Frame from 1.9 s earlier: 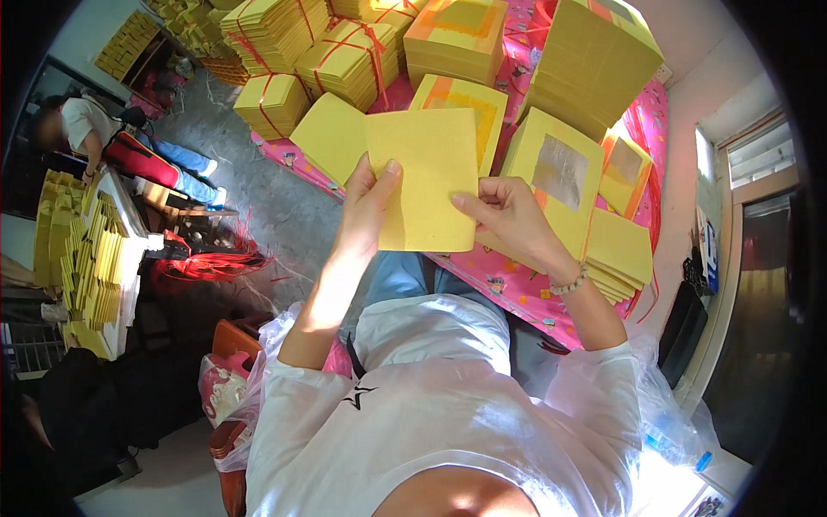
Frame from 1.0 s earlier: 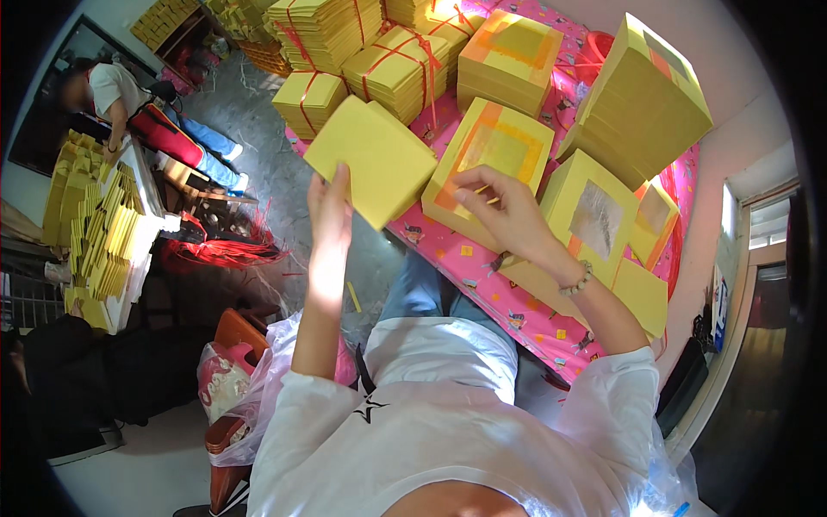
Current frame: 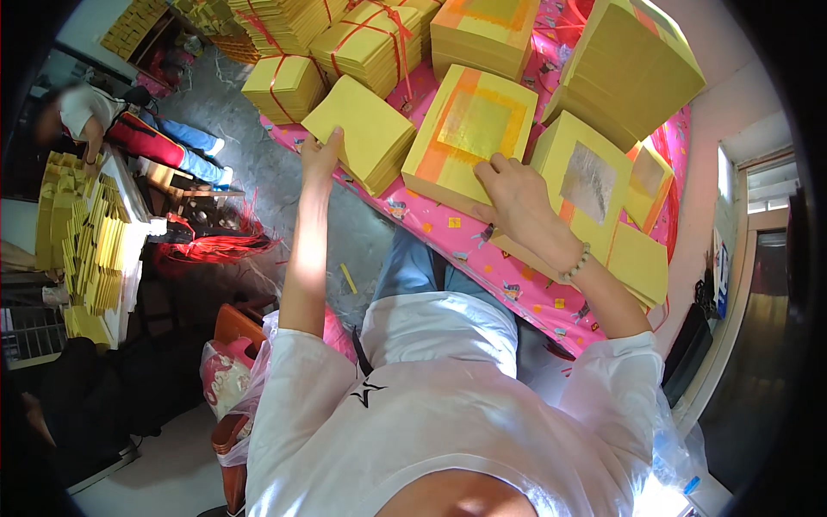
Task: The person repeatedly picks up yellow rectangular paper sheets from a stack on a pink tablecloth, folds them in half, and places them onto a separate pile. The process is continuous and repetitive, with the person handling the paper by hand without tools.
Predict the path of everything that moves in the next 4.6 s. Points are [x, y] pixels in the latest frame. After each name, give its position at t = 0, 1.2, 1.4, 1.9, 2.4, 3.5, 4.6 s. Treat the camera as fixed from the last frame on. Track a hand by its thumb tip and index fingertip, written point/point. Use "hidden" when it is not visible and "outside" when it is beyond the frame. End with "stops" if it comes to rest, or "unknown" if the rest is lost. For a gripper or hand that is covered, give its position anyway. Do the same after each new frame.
yellow paper sheets with gold foil: [476, 127] [478, 131] [480, 130] [490, 117] [490, 146] [499, 159] [514, 175]
left hand: [338, 128]/[336, 121] [322, 128]/[316, 132] [331, 131]/[305, 124] [448, 159]/[461, 145] [453, 160]/[467, 134] [478, 140]/[485, 115] [472, 161]/[470, 150]
right hand: [481, 207]/[486, 177] [489, 179]/[491, 180] [490, 179]/[493, 178] [495, 169]/[506, 148] [508, 181]/[510, 121] [514, 151]/[505, 142] [513, 197]/[516, 156]

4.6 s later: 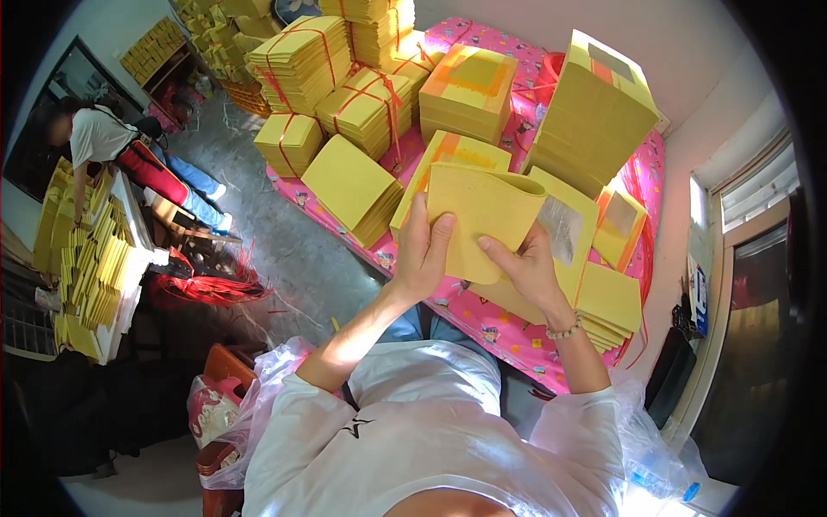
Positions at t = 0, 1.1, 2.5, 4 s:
yellow paper sheets with gold foil: [478, 221] [471, 210] [459, 259] [319, 180]
left hand: [447, 213]/[446, 204] [451, 182]/[458, 173] [436, 239]/[437, 212] [295, 181]/[308, 173]
right hand: [483, 243]/[487, 208] [485, 200]/[481, 198] [500, 213]/[495, 224] [454, 263]/[452, 251]

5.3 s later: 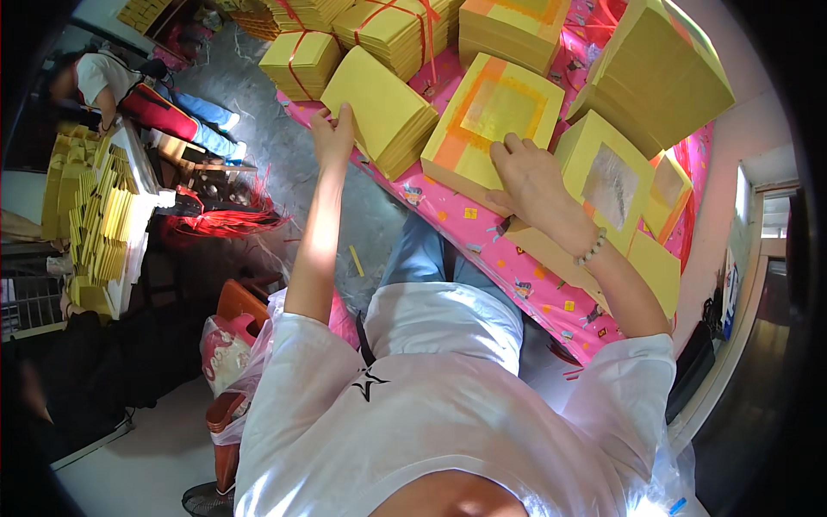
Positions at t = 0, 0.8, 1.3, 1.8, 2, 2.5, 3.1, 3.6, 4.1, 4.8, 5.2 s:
yellow paper sheets with gold foil: [498, 116] [505, 120] [509, 120] [518, 118] [526, 108] [545, 126] [523, 129] [530, 113] [538, 145] [534, 144] [539, 150]
left hand: [347, 104]/[333, 110] [446, 173]/[438, 140] [451, 175]/[443, 142] [474, 156]/[482, 134] [476, 136]/[482, 122] [505, 148]/[513, 119] [469, 146]/[478, 125] [481, 130]/[468, 81] [507, 134]/[509, 97] [517, 122]/[516, 89] [518, 131]/[518, 99]
right hand: [496, 194]/[504, 160] [500, 171]/[509, 169] [498, 167]/[510, 170] [503, 153]/[518, 156] [529, 142]/[540, 109] [547, 132]/[566, 85] [507, 151]/[558, 74] [520, 142]/[532, 92] [542, 140]/[543, 107] unknown

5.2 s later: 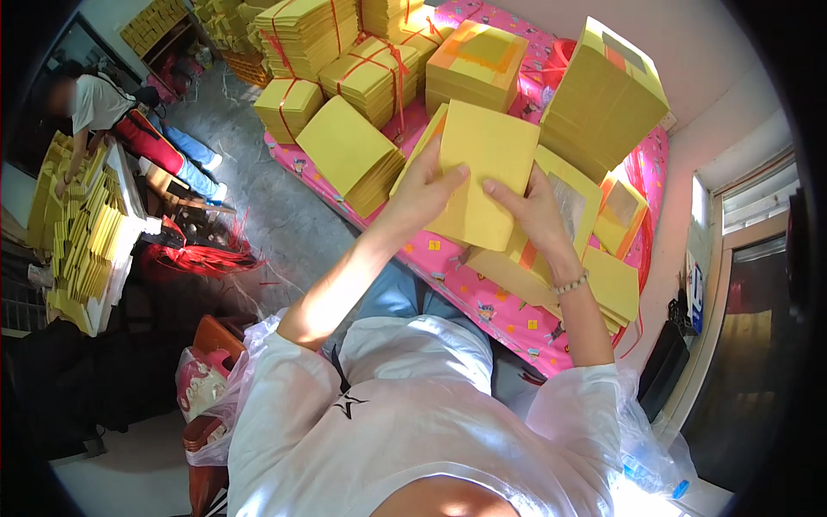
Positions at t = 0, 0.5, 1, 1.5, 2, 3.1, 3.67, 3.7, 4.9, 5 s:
yellow paper sheets with gold foil: [482, 174] [492, 180] [491, 187] [485, 178] [480, 177] [435, 204] [391, 183] [390, 183] [350, 148] [352, 153]
left hand: [470, 165]/[471, 139] [470, 174]/[469, 147] [474, 185]/[470, 145] [476, 161]/[480, 143] [467, 159]/[473, 144] [415, 187]/[421, 160] [370, 184]/[370, 158] [367, 183]/[367, 156] [331, 149]/[334, 142] [333, 153]/[334, 147]
right hand: [486, 183]/[497, 153] [488, 204]/[508, 157] [491, 209]/[508, 160] [497, 177]/[500, 157] [500, 168]/[492, 165] [466, 210]/[464, 218] [442, 233]/[449, 244] [442, 233]/[448, 243] [352, 130]/[378, 144] [356, 138]/[382, 152]

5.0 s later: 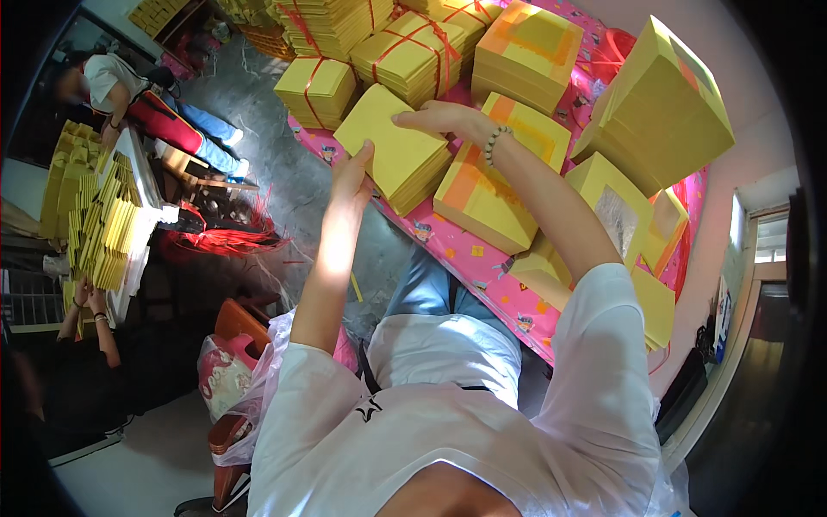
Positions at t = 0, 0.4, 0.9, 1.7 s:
yellow paper sheets with gold foil: [389, 140] [392, 144] [362, 173] hidden
pile of folded yellow papers: [395, 154] [398, 155] [369, 179] [505, 184]
left hand: [368, 139]/[369, 131] [367, 166]/[349, 170] [348, 185]/[360, 182] [418, 171]/[453, 159]
right hand: [394, 124]/[423, 140] [397, 131]/[414, 148] [361, 164]/[373, 182] [560, 210]/[558, 162]

